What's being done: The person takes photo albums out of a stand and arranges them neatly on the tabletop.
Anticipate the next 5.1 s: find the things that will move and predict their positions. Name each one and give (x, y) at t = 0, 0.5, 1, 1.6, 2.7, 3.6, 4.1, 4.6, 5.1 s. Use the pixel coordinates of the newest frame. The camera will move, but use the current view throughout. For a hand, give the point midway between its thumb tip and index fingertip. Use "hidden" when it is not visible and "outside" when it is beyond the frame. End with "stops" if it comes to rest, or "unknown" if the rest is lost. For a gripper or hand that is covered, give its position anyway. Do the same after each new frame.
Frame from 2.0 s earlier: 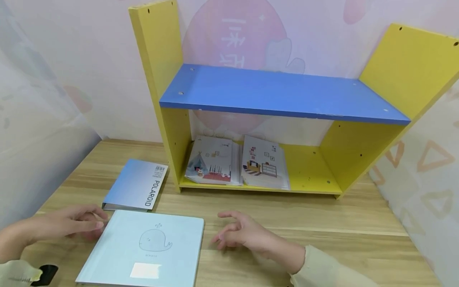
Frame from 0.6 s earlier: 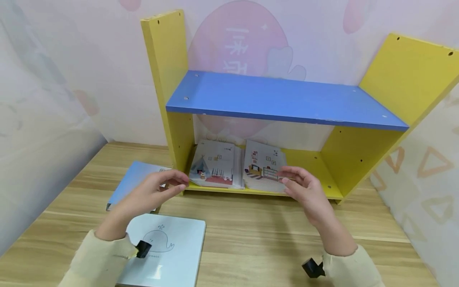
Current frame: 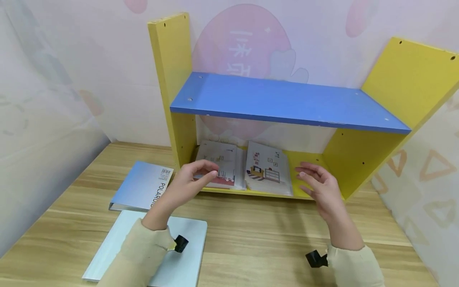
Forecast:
left hand: (213, 172) (233, 172) (241, 173) (243, 173) (244, 179) stops
right hand: (292, 168) (293, 173) (291, 179) (286, 181) stops

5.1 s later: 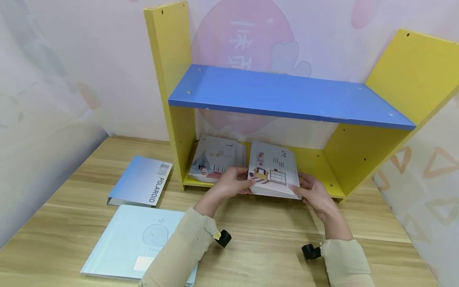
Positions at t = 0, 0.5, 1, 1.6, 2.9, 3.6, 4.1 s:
white photo album with yellow armchair cover: (273, 168) (273, 168) (274, 169) (272, 172) (255, 195) (250, 206) (243, 218)
left hand: (245, 174) (245, 176) (244, 177) (242, 183) (224, 207) (216, 223) (208, 238)
right hand: (287, 180) (288, 179) (289, 179) (289, 183) (274, 202) (269, 213) (262, 224)

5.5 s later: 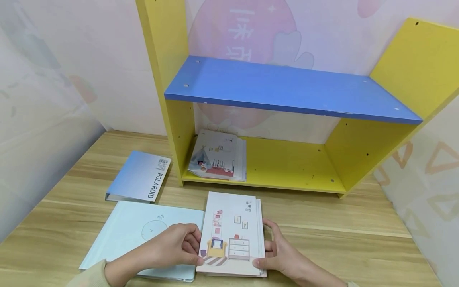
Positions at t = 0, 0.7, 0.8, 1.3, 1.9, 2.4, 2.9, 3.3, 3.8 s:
left hand: (198, 254) (196, 253) (196, 254) (195, 249) (190, 215) (189, 180) (192, 170) stops
right hand: (251, 238) (258, 242) (259, 244) (260, 247) (261, 237) (263, 212) (258, 187) (252, 171) (243, 166)

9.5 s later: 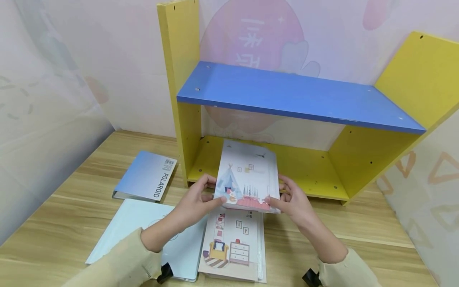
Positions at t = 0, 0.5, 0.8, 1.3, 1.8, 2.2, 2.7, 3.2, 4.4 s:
white photo album with blue tent cover: (247, 175) (255, 182) (261, 186) (266, 191) (274, 196) (281, 203) (284, 213) (287, 221) (290, 234)
left hand: (218, 191) (225, 198) (229, 202) (235, 209) (241, 215) (247, 221) (251, 231) (253, 241) (255, 253)
right hand: (266, 186) (272, 194) (278, 197) (283, 202) (291, 208) (299, 215) (303, 223) (304, 230) (307, 242)

